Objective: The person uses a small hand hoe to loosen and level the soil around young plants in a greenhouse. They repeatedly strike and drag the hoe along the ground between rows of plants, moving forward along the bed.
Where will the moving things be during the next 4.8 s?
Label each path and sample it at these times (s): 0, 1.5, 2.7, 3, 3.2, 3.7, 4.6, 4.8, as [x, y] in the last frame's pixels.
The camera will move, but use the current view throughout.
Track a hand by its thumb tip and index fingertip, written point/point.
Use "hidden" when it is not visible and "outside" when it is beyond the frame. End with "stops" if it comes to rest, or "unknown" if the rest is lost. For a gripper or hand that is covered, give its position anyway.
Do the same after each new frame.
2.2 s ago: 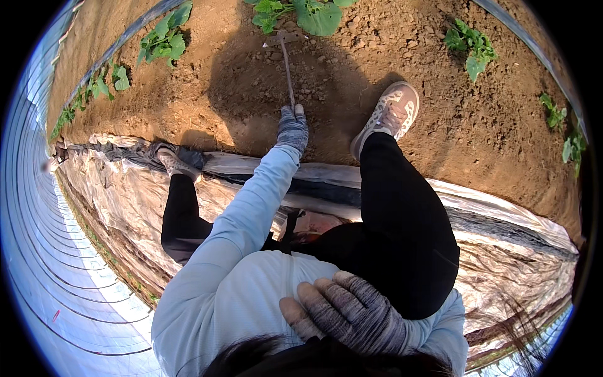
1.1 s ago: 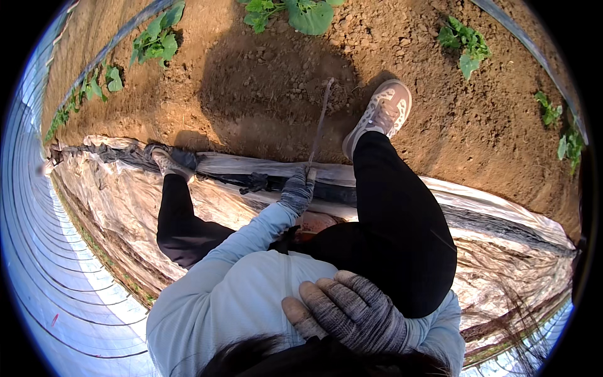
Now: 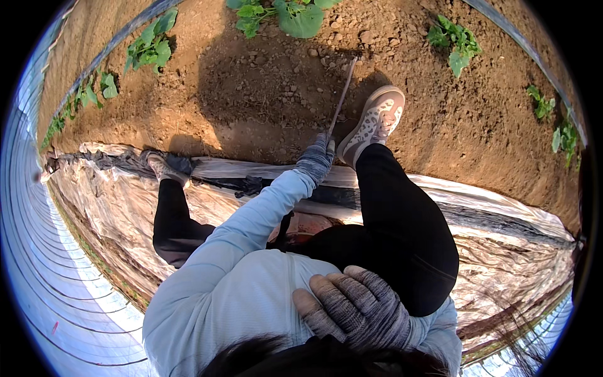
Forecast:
small metal hand hoe: [343, 96] [324, 56] [273, 82] [296, 102] [288, 114] [267, 123] [262, 101] [293, 98]
left hand: [334, 142]/[326, 137] [312, 87]/[299, 90] [276, 114]/[267, 118] [292, 144]/[282, 143] [285, 162]/[277, 160] [265, 162]/[254, 155] [246, 137]/[231, 125] [263, 129]/[248, 119]
right hand: [318, 315]/[301, 294] [310, 309]/[290, 289] [301, 305]/[288, 284] [301, 312]/[297, 289] [307, 306]/[305, 281] [325, 303]/[329, 284] [326, 289]/[326, 263] [353, 273]/[354, 243]

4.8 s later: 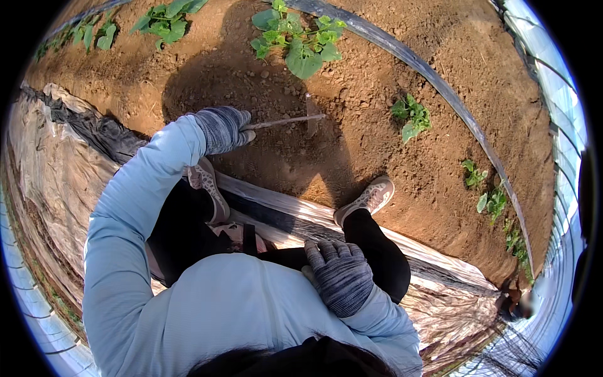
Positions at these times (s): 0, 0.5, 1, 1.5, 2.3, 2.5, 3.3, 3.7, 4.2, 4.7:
small metal hand hoe: [285, 121] [290, 124] [289, 166] [326, 186] [337, 147] [343, 113] [308, 143] [304, 154] [341, 133] [325, 167]
left hand: [253, 136]/[240, 124] [263, 139]/[251, 137] [274, 207]/[263, 202] [302, 229]/[289, 220] [334, 182]/[325, 183] [342, 148]/[331, 149] [306, 180]/[297, 183] [309, 195]/[301, 200] [338, 163]/[326, 168] [323, 203]/[314, 207]
right hand: [308, 270]/[311, 244] [373, 223]/[378, 202] [390, 217]/[389, 195] [388, 293]/[389, 271] unknown

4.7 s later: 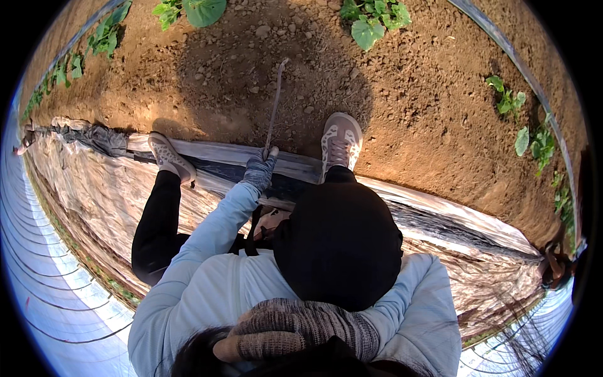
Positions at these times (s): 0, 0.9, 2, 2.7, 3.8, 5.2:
small metal hand hoe: [275, 106] [237, 79] [289, 47] [296, 116] [228, 96] [233, 82]
left hand: [276, 149]/[273, 155] [244, 114]/[238, 122] [290, 81]/[285, 88] [283, 162]/[278, 160] [229, 136]/[236, 147] [246, 115]/[249, 118]

